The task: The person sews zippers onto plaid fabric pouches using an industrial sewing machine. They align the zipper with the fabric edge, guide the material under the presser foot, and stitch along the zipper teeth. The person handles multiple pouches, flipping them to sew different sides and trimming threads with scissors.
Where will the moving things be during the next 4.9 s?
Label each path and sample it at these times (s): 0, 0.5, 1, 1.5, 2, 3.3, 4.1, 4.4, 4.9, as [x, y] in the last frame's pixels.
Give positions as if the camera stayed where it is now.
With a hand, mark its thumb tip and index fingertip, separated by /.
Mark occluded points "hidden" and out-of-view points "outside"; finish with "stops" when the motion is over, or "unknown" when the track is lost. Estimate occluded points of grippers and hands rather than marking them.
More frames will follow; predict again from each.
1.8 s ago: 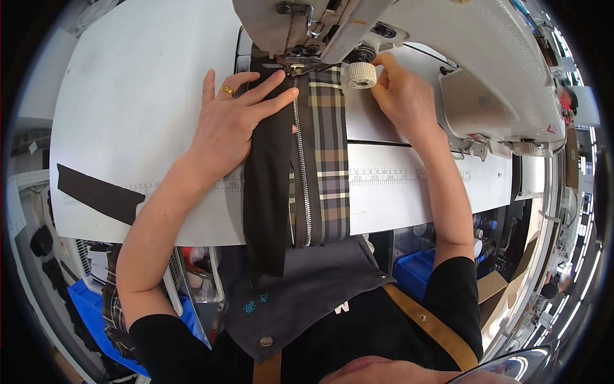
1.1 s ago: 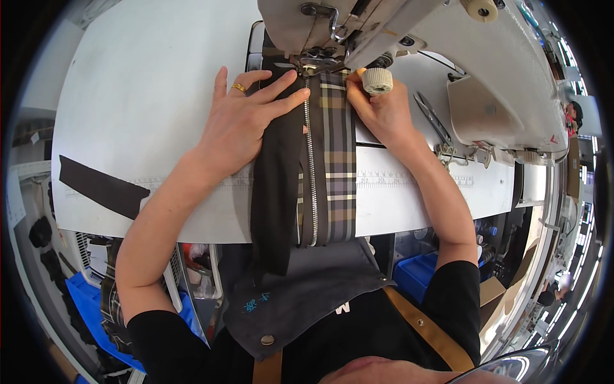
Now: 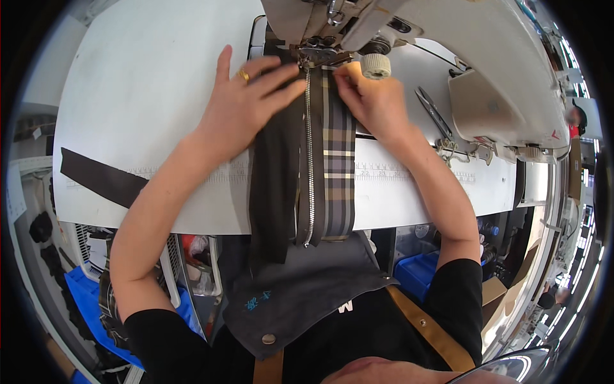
plaid pouch panel with zipper and dark facing: [309, 152] [312, 163] [313, 171] [311, 178] [311, 171] [311, 171] [311, 173] stops
left hand: [268, 102]/[300, 87] [268, 209]/[287, 185] [279, 217]/[288, 199] [272, 213]/[289, 201] [277, 218]/[291, 210] [277, 233]/[293, 214] [269, 232]/[290, 213] stops
right hand: [342, 80]/[341, 75] [324, 235]/[307, 222] [333, 246]/[314, 228] [329, 239]/[319, 230] [321, 235]/[303, 225] [319, 238]/[302, 225] [325, 249]/[309, 234] [317, 251]/[304, 237] [324, 246]/[314, 231]

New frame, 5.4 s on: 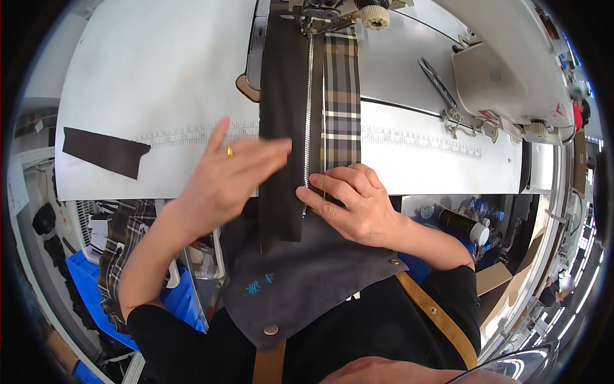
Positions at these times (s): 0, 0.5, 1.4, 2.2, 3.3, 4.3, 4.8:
plaid pouch panel with zipper and dark facing: [312, 125] [311, 120] [313, 104] [313, 104] [310, 93] [311, 85] [309, 85]
left hand: [259, 179]/[277, 158] [286, 98]/[289, 65] [291, 97]/[302, 56] [291, 82]/[298, 51] [285, 77]/[300, 59] [289, 56]/[298, 46] [288, 52]/[293, 45]
right hand: [326, 207]/[305, 189] [326, 211]/[304, 197] [318, 192]/[304, 151] [321, 115]/[308, 82] [333, 93]/[310, 74] [337, 37]/[332, 45] [333, 61]/[331, 51]

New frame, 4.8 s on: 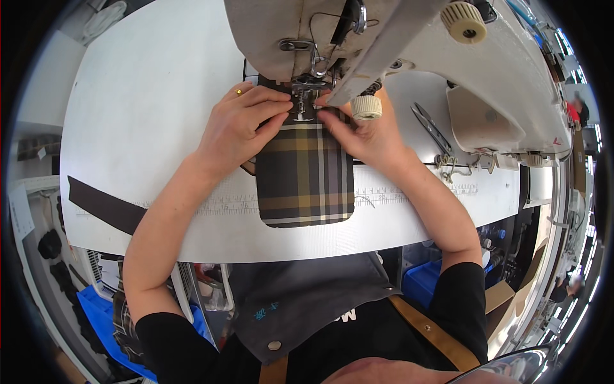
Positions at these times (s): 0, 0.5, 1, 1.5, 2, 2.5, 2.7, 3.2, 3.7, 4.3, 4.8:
plaid pouch panel with zipper and dark facing: [305, 146] [304, 150] [301, 145] [305, 143] [288, 156] [283, 163] [282, 164] [281, 164] [281, 164] [295, 156] [297, 158]
left hand: [282, 113]/[286, 105] [291, 110]/[287, 97] [287, 98]/[286, 94] [289, 98]/[288, 96] [284, 96]/[282, 94] [288, 101]/[287, 101] [287, 102]/[286, 102] [287, 94]/[286, 92] [288, 99]/[286, 99] [284, 114]/[289, 108] [285, 101]/[284, 97]
right hand: [327, 118]/[325, 108] [316, 112]/[317, 107] [308, 194]/[310, 179] [317, 190]/[313, 179] [287, 186]/[280, 142] unknown

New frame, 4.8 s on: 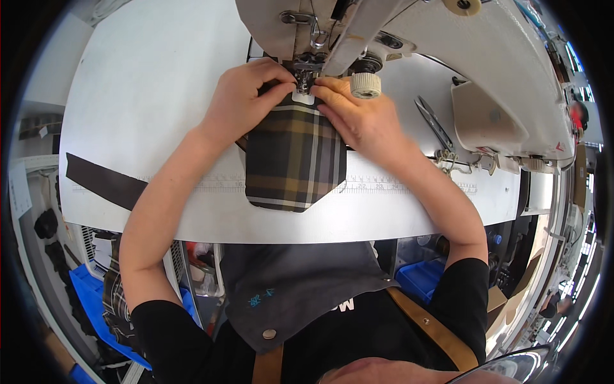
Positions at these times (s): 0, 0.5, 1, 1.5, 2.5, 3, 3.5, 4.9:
plaid pouch panel with zipper and dark facing: [296, 142] [290, 139] [286, 141] [285, 141] [295, 142] [294, 144] [297, 140] [302, 126]
left hand: [287, 85]/[287, 80] [287, 81]/[287, 79] [288, 79]/[288, 76] [288, 83]/[289, 82] [273, 107]/[290, 96] [267, 104]/[291, 94] [271, 98]/[293, 89] [277, 86]/[297, 84]
right hand: [324, 105]/[318, 89] [318, 113]/[324, 94] [299, 152]/[293, 117] [299, 154]/[289, 117] [304, 100]/[308, 86] [332, 111]/[304, 99] [332, 110]/[306, 94] unknown

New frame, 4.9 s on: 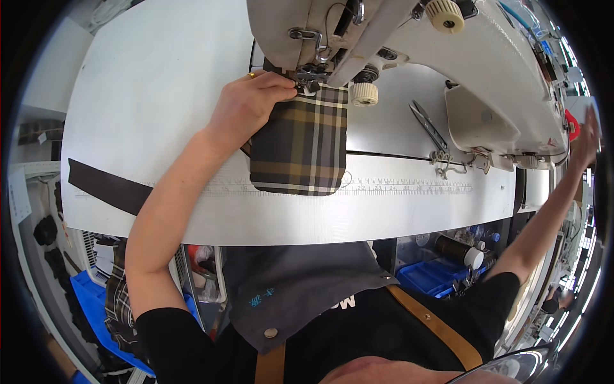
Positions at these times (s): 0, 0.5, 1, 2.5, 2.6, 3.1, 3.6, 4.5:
plaid pouch panel with zipper and dark facing: [299, 132] [297, 134] [295, 132] [215, 195] [237, 205] [280, 184] [301, 167] [302, 170]
left hand: [274, 94]/[292, 92] [271, 95]/[287, 91] [268, 92]/[285, 90] [165, 259]/[182, 236] [229, 274]/[250, 253] [256, 258]/[278, 231] [306, 239]/[320, 215] [276, 102]/[280, 80]
right hand: [584, 125]/[587, 117] [572, 136]/[565, 133] [566, 147]/[559, 135] [319, 136]/[326, 96] [321, 123]/[332, 85] [333, 120]/[323, 105] [325, 156]/[325, 151] [326, 129]/[315, 116]

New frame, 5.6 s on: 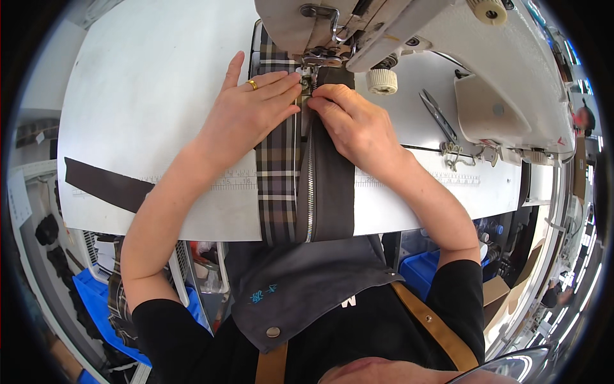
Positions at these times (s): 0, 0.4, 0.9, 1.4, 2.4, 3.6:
plaid pouch panel with zipper and dark facing: [307, 158] [308, 157] [309, 157] [307, 156] [308, 159] [319, 143]
dark fabric strip: [106, 186] [106, 186] [106, 186] [106, 186] [106, 186] [184, 189]
left hand: [290, 111]/[295, 88] [291, 109]/[300, 88] [294, 112]/[299, 93] [294, 114]/[298, 95] [289, 113]/[297, 93] [203, 202]/[202, 172]
right hand: [325, 118]/[316, 103] [328, 115]/[317, 103] [328, 116]/[315, 103] [328, 116]/[327, 103] [312, 129]/[308, 102] [338, 101]/[326, 85]

